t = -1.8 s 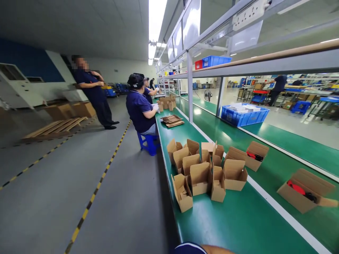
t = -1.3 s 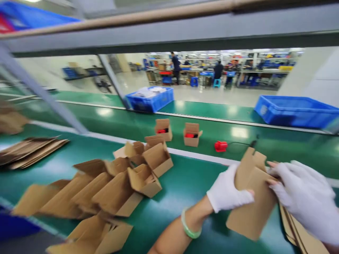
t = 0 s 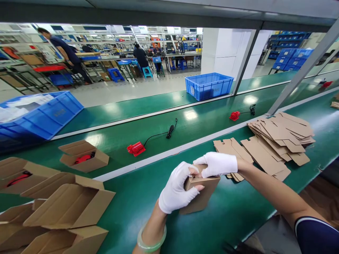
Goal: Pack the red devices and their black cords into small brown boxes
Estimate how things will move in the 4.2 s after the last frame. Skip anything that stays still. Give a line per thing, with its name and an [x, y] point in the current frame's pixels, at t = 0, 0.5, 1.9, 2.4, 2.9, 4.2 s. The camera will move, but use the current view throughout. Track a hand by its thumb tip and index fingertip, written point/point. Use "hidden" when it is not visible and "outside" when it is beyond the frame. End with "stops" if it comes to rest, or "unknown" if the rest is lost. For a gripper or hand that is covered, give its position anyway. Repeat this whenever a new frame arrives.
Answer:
small brown cardboard box: [199, 189] [169, 158] hidden hidden [189, 160] [181, 153]
red device with black cord: [235, 116] [235, 116] [210, 126] [227, 134] [235, 176] [169, 161]
left hand: [202, 187]/[197, 176] [161, 151]/[168, 153] unknown
right hand: [202, 176]/[201, 174] [182, 172]/[175, 173] [208, 128]/[210, 126] [220, 126]/[232, 129] [234, 182]/[234, 169] [180, 167]/[177, 159]

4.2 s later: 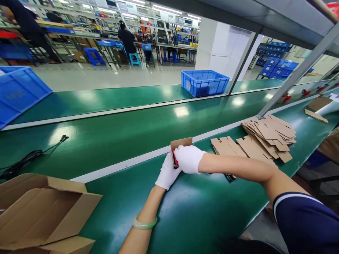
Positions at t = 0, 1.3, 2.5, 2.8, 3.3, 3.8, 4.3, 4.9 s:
red device with black cord: [175, 159] [195, 156] [201, 158] [189, 162] [184, 157] [191, 157] [186, 160] [188, 158]
left hand: [182, 165]/[173, 149] [222, 189]/[215, 167] [199, 171]/[195, 163] [190, 169]/[190, 169] [186, 168]/[188, 168] [187, 170]/[187, 172] stops
right hand: [182, 165]/[179, 157] [220, 179]/[220, 180] [211, 158]/[205, 156] [192, 158]/[194, 159] [205, 149]/[202, 151] [197, 155]/[194, 154] [193, 156]/[194, 159] [197, 159]/[195, 162]

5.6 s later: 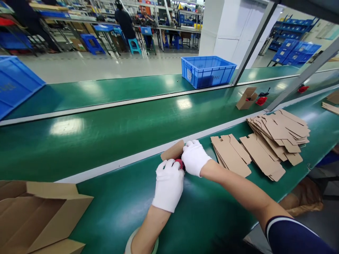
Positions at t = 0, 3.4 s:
left hand: [181, 173]/[181, 174] [211, 175]/[205, 166]
right hand: [186, 164]/[189, 162] [221, 168]/[204, 149]

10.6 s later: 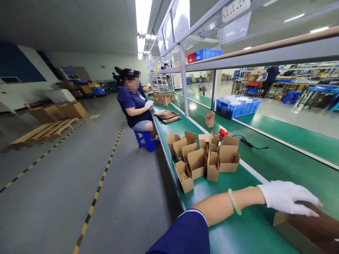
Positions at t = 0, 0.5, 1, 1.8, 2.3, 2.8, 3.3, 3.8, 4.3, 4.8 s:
small brown cardboard box: [307, 231] [307, 231] [307, 231] [302, 219] [299, 219] [323, 236] [323, 236] [323, 236] outside [314, 243]
red device with black cord: hidden hidden [320, 232] [292, 219] [297, 220] [294, 225] [330, 246] outside outside hidden

